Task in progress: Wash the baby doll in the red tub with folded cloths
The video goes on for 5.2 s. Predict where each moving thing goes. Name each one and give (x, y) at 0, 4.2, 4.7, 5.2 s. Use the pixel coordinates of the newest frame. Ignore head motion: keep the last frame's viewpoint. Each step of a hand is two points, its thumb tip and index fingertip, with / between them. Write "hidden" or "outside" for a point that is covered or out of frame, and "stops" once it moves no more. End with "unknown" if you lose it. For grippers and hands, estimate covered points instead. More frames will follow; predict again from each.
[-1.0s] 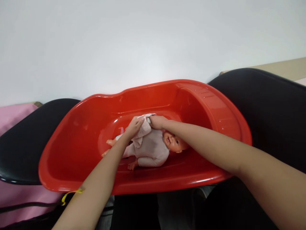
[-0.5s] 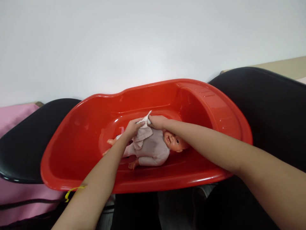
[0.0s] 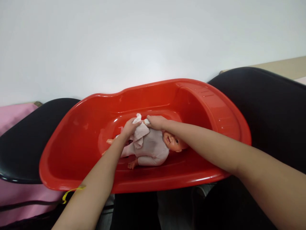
white patterned washcloth: (140, 130) (119, 138) (145, 193) outside
left hand: (142, 121)/(142, 122) (104, 123)/(109, 120) unknown
right hand: (144, 125)/(147, 123) (185, 181)/(174, 147) unknown

